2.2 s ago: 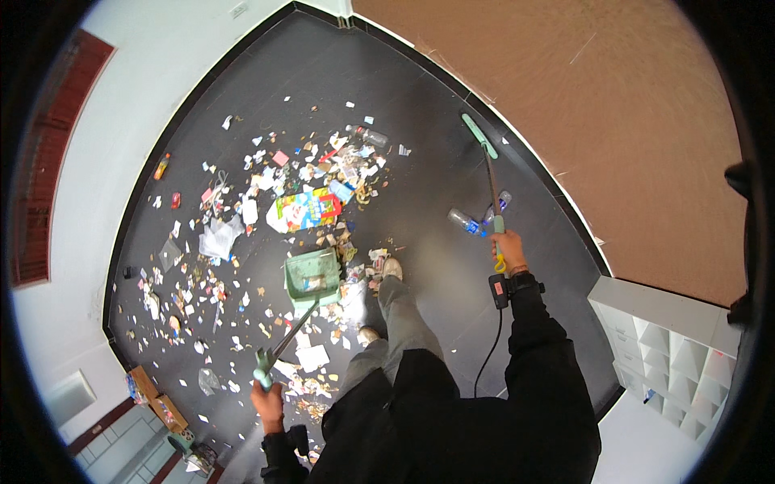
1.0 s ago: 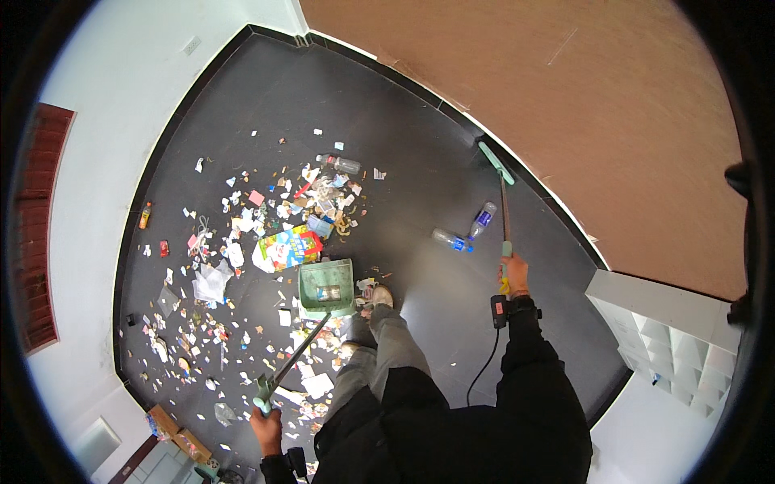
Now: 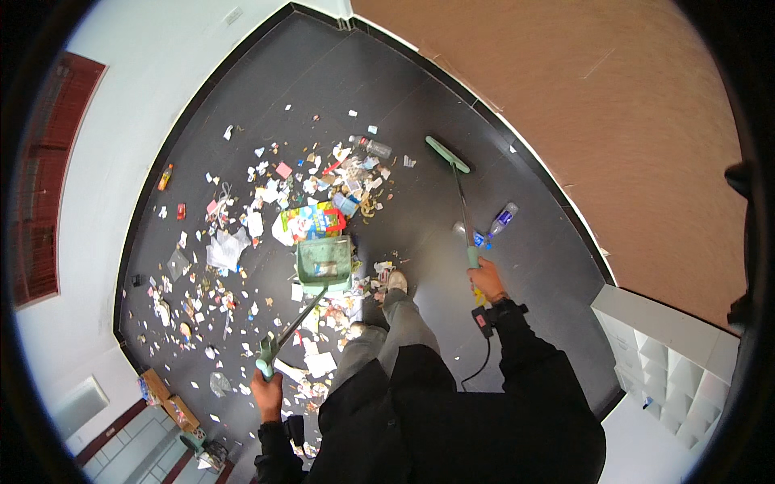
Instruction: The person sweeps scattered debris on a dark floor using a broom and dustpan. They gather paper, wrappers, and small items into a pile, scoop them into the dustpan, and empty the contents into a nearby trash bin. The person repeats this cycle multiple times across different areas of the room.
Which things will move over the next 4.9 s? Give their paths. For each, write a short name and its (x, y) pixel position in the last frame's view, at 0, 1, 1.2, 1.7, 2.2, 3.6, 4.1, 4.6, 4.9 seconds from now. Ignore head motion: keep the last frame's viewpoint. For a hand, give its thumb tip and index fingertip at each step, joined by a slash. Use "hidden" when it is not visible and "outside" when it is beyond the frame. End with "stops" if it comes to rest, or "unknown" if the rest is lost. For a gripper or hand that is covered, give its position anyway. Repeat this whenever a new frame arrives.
green broom with metal handle: (463, 203) (355, 305) (333, 250) (369, 179) (366, 174) (347, 339) (356, 277) (379, 304) (389, 342)
green long-handled dustpan: (323, 267) (257, 324) (255, 314) (264, 289) (270, 287) (255, 363) (287, 363) (309, 391) (317, 419)
clear plastic bottle with grey label: (373, 146) (348, 164) (360, 155) (404, 139) (401, 101) (390, 105) stops
large colorful snack bag: (310, 223) (310, 223) (310, 223) (310, 223) (310, 223) (264, 284) (272, 286) (279, 291) (278, 320)
pile of small paper scraps and peels: (361, 186) (331, 237) (351, 206) (351, 206) (351, 206) (319, 309) (332, 310) (339, 309) (342, 343)
left hand: (275, 376)/(269, 373) (250, 384)/(245, 380) (241, 385)/(235, 382) (239, 383)/(234, 379) (240, 393)/(236, 391) (249, 410)/(244, 404) (279, 428)/(273, 426) (309, 457)/(302, 452) (328, 461)/(321, 455)
right hand: (469, 273)/(470, 268) (394, 384)/(394, 369) (373, 316)/(373, 306) (391, 235)/(392, 234) (384, 229)/(386, 226) (378, 391)/(380, 385) (392, 326)/(390, 317) (420, 351)/(421, 340) (426, 380)/(429, 373)

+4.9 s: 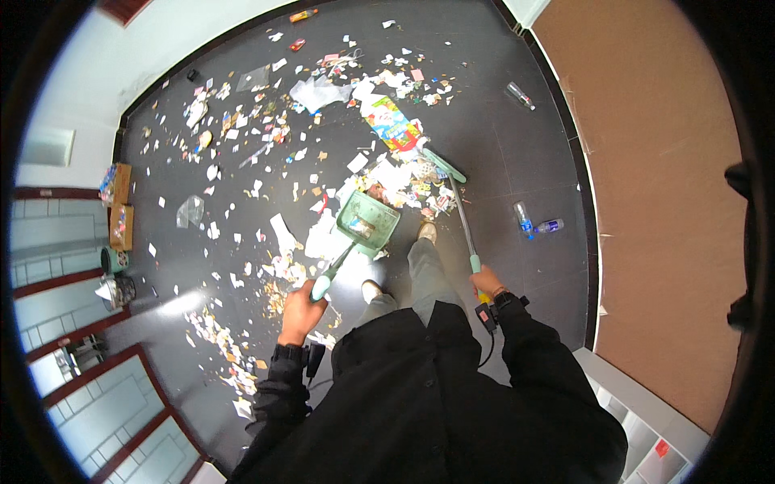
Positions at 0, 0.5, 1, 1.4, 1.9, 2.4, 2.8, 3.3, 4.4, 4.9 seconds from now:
green broom with metal handle: (463, 218) (471, 262) (510, 220) (494, 249) (465, 292) (457, 321) (477, 282) (455, 251) (408, 357) (418, 365)
green long-handled dustpan: (364, 227) (369, 261) (423, 265) (429, 267) (408, 279) (402, 291) (406, 289) (400, 299) (348, 341) (349, 342)
pile of small paper scraps and peels: (424, 189) (419, 225) (450, 217) (450, 217) (408, 257) (400, 296) (406, 283) (397, 295) (342, 354) (346, 342)
left hand: (321, 301)/(316, 289) (338, 317)/(335, 301) (399, 312)/(391, 301) (414, 310)/(405, 299) (407, 320)/(400, 309) (403, 328)/(396, 317) (395, 336)/(388, 325) (376, 357)/(366, 351) (352, 378)/(346, 369) (352, 379)/(347, 372)
right hand: (472, 278)/(474, 274) (493, 320)/(494, 317) (507, 277)/(511, 273) (502, 316)/(505, 307) (489, 360)/(490, 349) (500, 382)/(500, 371) (516, 352)/(516, 344) (495, 316)/(493, 307) (453, 415)/(455, 399) (472, 427)/(470, 405)

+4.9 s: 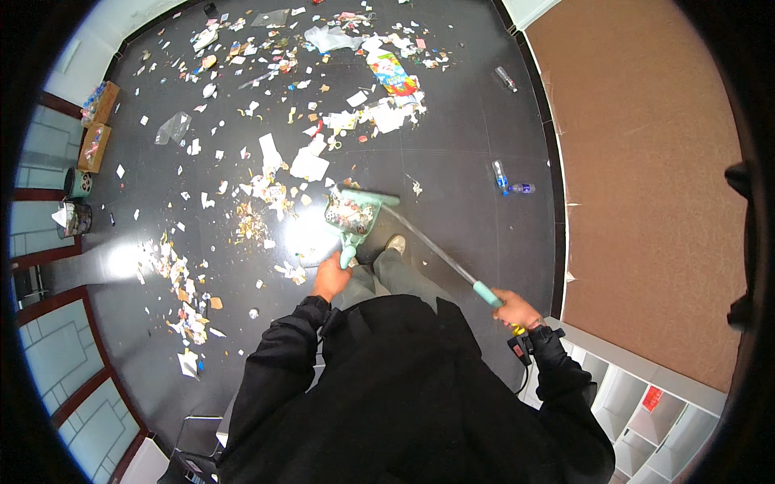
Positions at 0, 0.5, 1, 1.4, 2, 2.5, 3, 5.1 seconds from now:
green broom with metal handle: (429, 243) (410, 210) (425, 248) (455, 241) (438, 160) (279, 146) (163, 144) (36, 181)
green long-handled dustpan: (351, 218) (355, 210) (362, 213) (365, 209) (305, 178) (178, 217) (130, 229) hidden
pile of small paper scraps and peels: (350, 213) (353, 204) (358, 217) (357, 209) (298, 181) (205, 214) (163, 224) (41, 235)
left hand: (348, 267)/(342, 259) (348, 268)/(341, 262) (343, 268)/(337, 258) (332, 282)/(325, 273) (288, 310)/(282, 306) (214, 298)/(210, 299) (164, 286)/(163, 287) (29, 216)/(28, 214)
right hand: (493, 315)/(486, 294) (455, 269)/(456, 261) (482, 305)/(479, 295) (525, 313)/(514, 295) (485, 227)/(485, 222) (345, 178)/(347, 174) (208, 140)/(208, 139) (43, 156)/(46, 158)

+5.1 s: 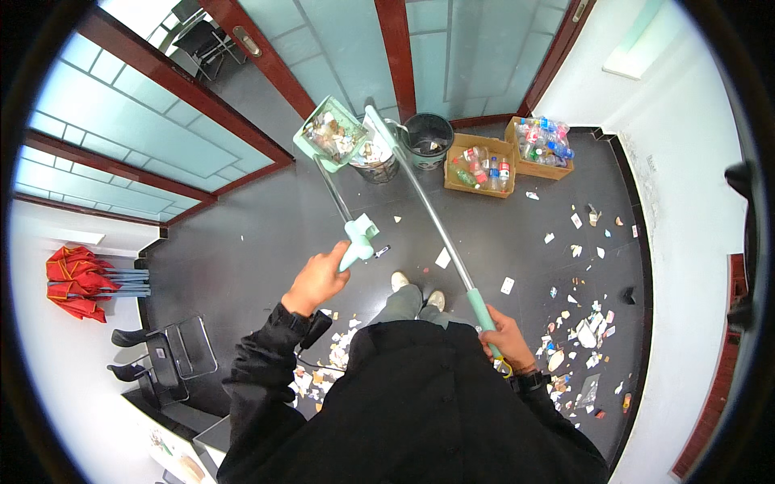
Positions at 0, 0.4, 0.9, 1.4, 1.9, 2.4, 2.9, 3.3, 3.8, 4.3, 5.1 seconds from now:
green broom with metal handle: (432, 215) (432, 204) (446, 188) (453, 189) (458, 192) (466, 196) (488, 191) (533, 208) (569, 282) (513, 433) outside
green long-handled dustpan: (331, 138) (335, 132) (359, 122) (360, 110) (360, 111) (361, 119) (393, 134) (510, 161) (551, 247) (550, 348) outside
pile of small paper scraps and peels: (331, 134) (348, 137) (362, 140) (368, 141) (378, 147) (378, 147) (378, 147) (378, 147) (378, 147) hidden hidden
left hand: (345, 271)/(349, 245) (339, 248)/(352, 230) (365, 229)/(378, 218) (365, 232)/(377, 224) (373, 238)/(382, 231) (371, 232)/(380, 224) (297, 219)/(289, 188) (359, 213)/(361, 193) (466, 249)/(479, 234) (516, 333)/(525, 322) outside/(505, 483)
right hand: (481, 337)/(478, 305) (479, 323)/(475, 291) (500, 296)/(490, 268) (507, 293)/(497, 267) (512, 293)/(502, 266) (515, 297)/(505, 270) (524, 295)/(518, 268) (542, 305)/(540, 280) (520, 369)/(529, 351) (447, 444)/(448, 442) outside

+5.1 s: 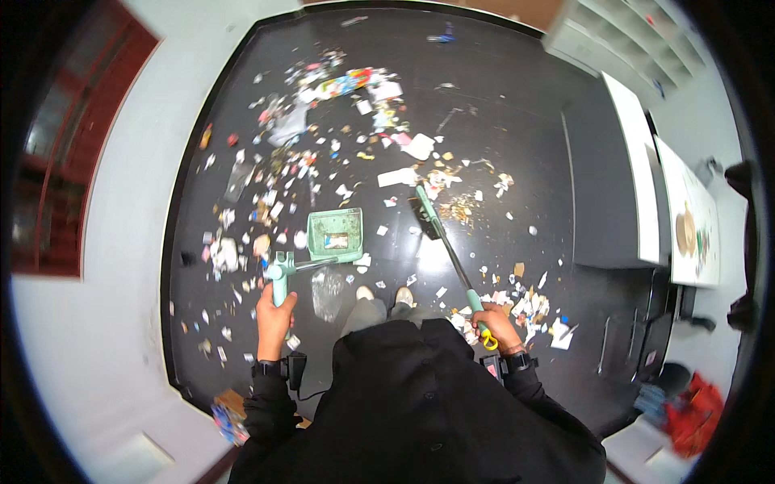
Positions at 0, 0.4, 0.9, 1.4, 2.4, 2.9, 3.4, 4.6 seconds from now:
green broom with metal handle: (451, 254) (482, 209) (505, 120) (513, 59) outside outside (340, 7) (423, 18)
green long-handled dustpan: (334, 238) (393, 152) (414, 91) (425, 47) (385, 21) (366, 23) (365, 30) (428, 29)
large colorful snack bag: (344, 83) (344, 83) (344, 83) (344, 83) (344, 83) (344, 83) (344, 83) (360, 59)
left hand: (294, 294)/(288, 290) (340, 181)/(335, 177) (380, 102)/(376, 101) (402, 52)/(396, 53) (400, 28)/(391, 33) (396, 17)/(392, 25) (417, 13)/(410, 20) (455, 30)/(451, 36)
right hand: (476, 319)/(474, 318) (494, 269)/(493, 270) (518, 169)/(516, 169) (533, 88)/(531, 88) outside outside (364, 4)/(359, 7) (460, 5)/(444, 10)

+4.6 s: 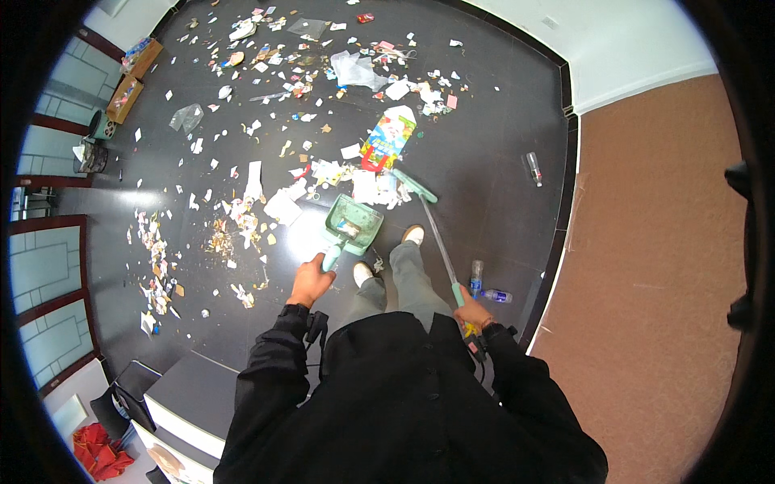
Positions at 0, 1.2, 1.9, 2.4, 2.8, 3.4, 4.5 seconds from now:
green broom with metal handle: (438, 240) (447, 237) (429, 274) (457, 256) (458, 231) (431, 274) (484, 221)
green long-handled dustpan: (351, 227) (381, 234) (373, 246) (381, 241) (382, 242) (374, 247) (377, 234)
pile of white paper and red wrappers: (383, 188) (385, 203) (365, 229) (374, 221) (372, 223) (368, 231) (359, 224)
left hand: (331, 273)/(324, 262) (365, 279)/(358, 270) (367, 284)/(361, 274) (364, 286)/(358, 276) (359, 289)/(349, 281) (363, 291)/(356, 284) (326, 336)/(318, 330)
right hand: (454, 315)/(459, 285) (466, 309)/(466, 293) (477, 342)/(469, 322) (504, 331)/(497, 309) (474, 293)/(474, 281) (479, 337)/(472, 321) (514, 301)/(512, 272)

